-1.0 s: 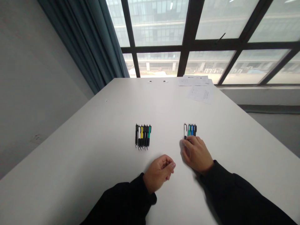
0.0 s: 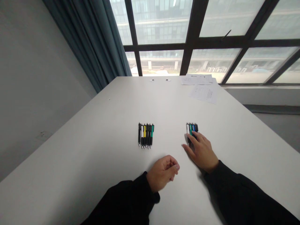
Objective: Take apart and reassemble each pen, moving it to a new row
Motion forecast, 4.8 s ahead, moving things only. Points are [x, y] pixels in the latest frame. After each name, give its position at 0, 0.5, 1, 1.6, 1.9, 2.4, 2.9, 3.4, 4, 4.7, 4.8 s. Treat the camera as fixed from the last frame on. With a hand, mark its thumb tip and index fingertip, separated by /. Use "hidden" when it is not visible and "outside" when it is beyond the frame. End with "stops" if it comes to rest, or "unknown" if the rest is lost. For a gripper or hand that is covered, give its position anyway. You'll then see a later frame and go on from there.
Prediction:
green pen with black grip: [152, 136] [152, 136] [154, 136] [170, 149] [170, 145] [170, 144] [171, 144] [171, 145] stops
left hand: [181, 165]/[177, 168] [154, 147]/[153, 142] [155, 147]/[156, 145] [160, 152]/[162, 151] [156, 144]/[153, 142] [154, 142]/[152, 140] [155, 142]/[153, 143] [154, 141]/[154, 145] [154, 141]/[154, 146] [152, 142]/[155, 149] [154, 142]/[156, 151]
right hand: [185, 144]/[187, 135] [184, 146]/[185, 136] [185, 146]/[185, 140] [184, 148]/[181, 142] [187, 151]/[181, 144] [189, 149]/[188, 146] [191, 148]/[190, 147] [192, 149]/[189, 150] [191, 149]/[190, 153] stops

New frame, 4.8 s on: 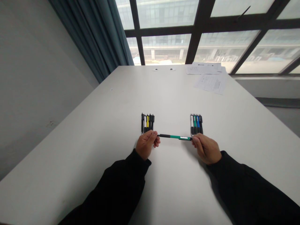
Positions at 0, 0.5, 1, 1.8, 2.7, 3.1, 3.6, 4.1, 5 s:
green pen with black grip: [174, 137] [177, 138] [184, 153] [170, 143] [167, 144] [167, 144] [167, 144] [165, 143] [156, 148]
thin ink refill: hidden hidden hidden hidden hidden hidden hidden [182, 140] [174, 147]
silver pen tip cone: hidden hidden hidden [185, 140] [182, 142] [181, 142] [181, 142] [190, 136] [181, 146]
left hand: [157, 131]/[158, 140] [161, 135]/[163, 144] [184, 164]/[187, 165] [170, 146]/[168, 144] [167, 145]/[169, 147] [167, 145]/[170, 147] [167, 145]/[169, 147] [166, 144]/[169, 146] [170, 148]/[169, 150]
right hand: [194, 139]/[193, 144] [198, 137]/[194, 141] [190, 142]/[187, 131] [186, 141]/[184, 145] [180, 144]/[180, 140] [180, 144]/[180, 141] [180, 145]/[180, 139] [188, 138]/[189, 136] [180, 147]/[179, 146]

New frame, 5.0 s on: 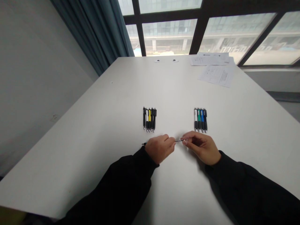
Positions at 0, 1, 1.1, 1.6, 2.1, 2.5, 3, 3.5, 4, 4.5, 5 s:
thin ink refill: [177, 141] hidden hidden [175, 144] [175, 144] [175, 144] [175, 144] [175, 143] [180, 147] [188, 146] [188, 146]
silver pen tip cone: [185, 141] [182, 143] stops
left hand: [173, 143]/[171, 145] [176, 146]/[172, 149] [175, 146]/[171, 150] [175, 145]/[169, 148] [176, 145]/[168, 148] [175, 146]/[168, 148] [175, 146]/[169, 146] [174, 145]/[168, 145] [178, 150]/[171, 148] [174, 145]/[176, 140] [182, 156]/[188, 150]
right hand: [183, 142]/[183, 141] [180, 146]/[179, 146] [184, 142]/[182, 142] [181, 148]/[177, 144] [182, 147]/[180, 147] [181, 147]/[178, 141] [185, 146]/[183, 146] [186, 149]/[185, 146] [191, 150]/[189, 150] [199, 148]/[199, 149] [197, 148]/[196, 146]

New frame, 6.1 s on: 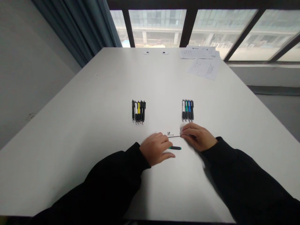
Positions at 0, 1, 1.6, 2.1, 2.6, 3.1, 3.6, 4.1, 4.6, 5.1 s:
green pen with black grip: [171, 148] [168, 158] [168, 159] [168, 156] [168, 156] [169, 156] [170, 155] [167, 157] stops
thin ink refill: [175, 137] [192, 136] [188, 137] hidden hidden hidden hidden hidden hidden hidden
small metal spring: [172, 135] [172, 135] [172, 135] [172, 135] [172, 135] [172, 135] [172, 135] [178, 137] [185, 139] [184, 141]
left hand: [175, 155]/[170, 148] [174, 153]/[175, 152] [175, 155]/[174, 154] [178, 154]/[175, 151] [178, 153]/[175, 151] [178, 153]/[175, 151] [173, 149]/[175, 149] [172, 151]/[172, 150] [175, 153]/[171, 155] [175, 154]/[170, 156]
right hand: [183, 136]/[181, 136] [200, 125]/[200, 129] [195, 127]/[197, 131] [181, 145]/[182, 142] [182, 142]/[183, 142] [182, 141]/[183, 142] [177, 139]/[176, 135] [178, 138]/[179, 140] [186, 133]/[190, 141] [186, 133]/[189, 141]

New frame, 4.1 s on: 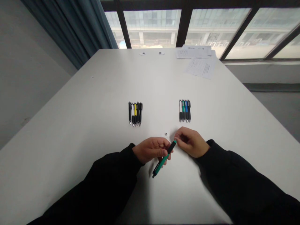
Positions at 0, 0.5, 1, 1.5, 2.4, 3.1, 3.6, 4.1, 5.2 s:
silver pen tip cone: [166, 134] [166, 134] [166, 134] [166, 134] [166, 134] [166, 134] [166, 134] [178, 139] [178, 144]
small metal spring: [175, 138] [182, 140] [181, 142] [180, 144] [179, 141] [180, 140] hidden hidden hidden
right hand: [175, 139]/[177, 141] [183, 134]/[187, 141] [183, 134]/[186, 142] [180, 138]/[183, 143] [180, 135]/[181, 139] [180, 144]/[176, 141] [167, 137]/[163, 133] [182, 139]/[179, 137] [178, 139]/[174, 144]

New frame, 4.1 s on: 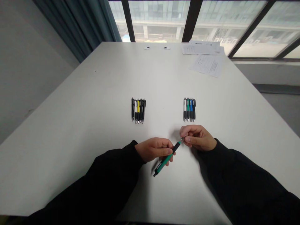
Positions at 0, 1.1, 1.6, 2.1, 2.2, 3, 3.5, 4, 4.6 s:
green pen with black grip: [167, 158] [166, 159] [166, 159] [166, 159] [166, 159] [167, 162] [168, 163] [167, 137] [171, 130]
silver pen tip cone: [183, 139] [182, 144] [181, 145] [181, 145] [181, 146] [180, 147] [180, 147] [156, 119] hidden
left hand: [176, 152]/[173, 155] [176, 153]/[172, 155] [177, 154]/[172, 155] [176, 154]/[171, 155] [176, 154]/[171, 154] [177, 159]/[172, 156] [178, 161]/[171, 156] [168, 130]/[163, 131] [167, 129]/[162, 134]
right hand: [186, 139]/[183, 137] [182, 139]/[177, 144] [180, 143]/[184, 147] [179, 140]/[187, 150] [180, 142]/[187, 149] [175, 143]/[191, 148] [174, 142]/[190, 147] [176, 149]/[179, 140] [184, 136]/[178, 129]

